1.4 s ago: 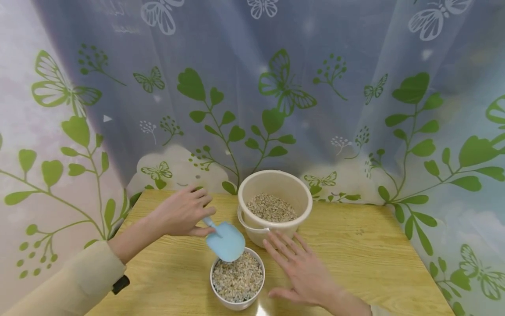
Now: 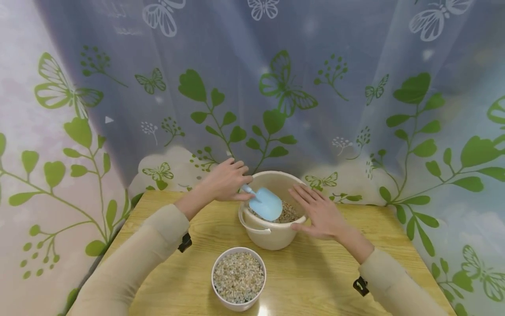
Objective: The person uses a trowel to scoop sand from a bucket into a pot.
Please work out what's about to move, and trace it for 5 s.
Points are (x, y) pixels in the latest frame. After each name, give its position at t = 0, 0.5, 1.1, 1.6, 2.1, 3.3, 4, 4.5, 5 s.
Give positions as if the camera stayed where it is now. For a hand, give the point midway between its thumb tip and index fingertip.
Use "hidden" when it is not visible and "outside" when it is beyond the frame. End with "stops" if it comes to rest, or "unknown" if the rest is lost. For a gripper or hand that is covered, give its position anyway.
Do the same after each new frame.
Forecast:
light blue plastic trowel: (264, 203) (269, 198) (271, 201) (268, 199) (262, 193) (265, 201) (268, 205) (272, 208) (275, 209)
left hand: (250, 188) (257, 185) (262, 188) (261, 186) (257, 181) (260, 191) (262, 194) (264, 198) (268, 199)

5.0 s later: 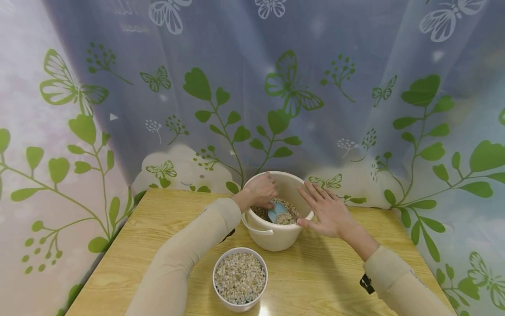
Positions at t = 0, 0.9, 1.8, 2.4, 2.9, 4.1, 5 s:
light blue plastic trowel: (278, 210) (284, 211) (285, 209) (279, 206) (276, 204) (266, 203) (252, 226)
left hand: (271, 200) (277, 199) (277, 198) (270, 195) (266, 193) (251, 193) (236, 214)

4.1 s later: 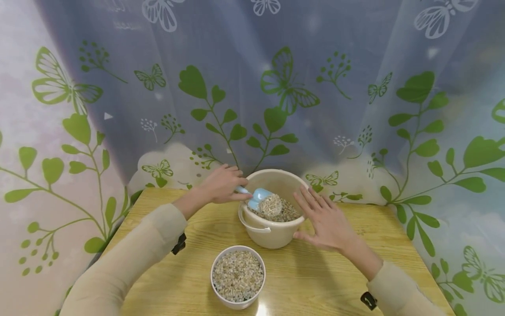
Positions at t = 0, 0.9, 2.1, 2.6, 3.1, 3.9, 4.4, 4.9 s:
light blue plastic trowel: (263, 201) (249, 224) (230, 252) (229, 258) (229, 260) (230, 261) (232, 255) (232, 252)
left hand: (248, 191) (233, 213) (216, 237) (217, 241) (217, 243) (220, 243) (222, 236) (221, 234)
right hand: (292, 210) (284, 231) (258, 265) stops

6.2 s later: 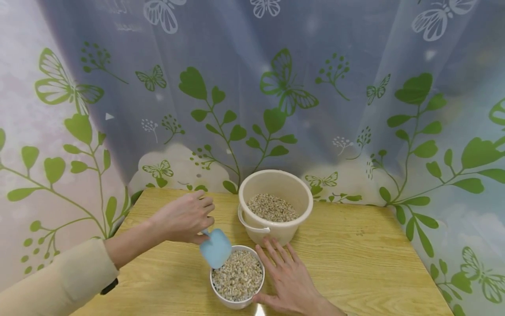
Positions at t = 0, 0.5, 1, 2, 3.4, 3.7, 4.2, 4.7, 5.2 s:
light blue plastic trowel: (215, 248) (216, 247) (225, 237) (248, 210) (271, 200) (273, 201) (270, 204) (265, 204) (268, 207)
left hand: (207, 227) (207, 227) (213, 218) (234, 195) (260, 188) (263, 189) (263, 191) stops

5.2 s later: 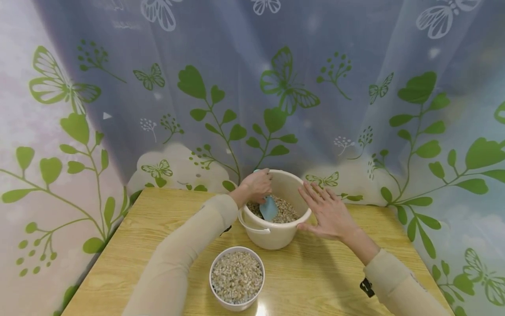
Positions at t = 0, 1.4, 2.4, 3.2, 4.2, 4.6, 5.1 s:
light blue plastic trowel: (268, 207) (275, 210) (281, 208) (276, 202) (265, 203) (258, 211) (246, 224)
left hand: (263, 194) (268, 199) (274, 196) (266, 191) (252, 195) (244, 200) (231, 212)

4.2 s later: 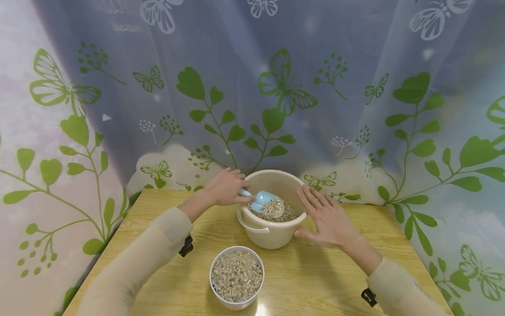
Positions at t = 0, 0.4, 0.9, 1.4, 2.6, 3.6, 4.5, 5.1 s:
light blue plastic trowel: (264, 203) (257, 211) (246, 224) (230, 240) (220, 250) (225, 249) (229, 252) (234, 254)
left hand: (251, 194) (243, 200) (230, 212) (214, 228) (206, 236) (214, 231) (218, 236) (224, 238)
right hand: (294, 209) (292, 218) (285, 234) (272, 260) (253, 263) (253, 263) unknown

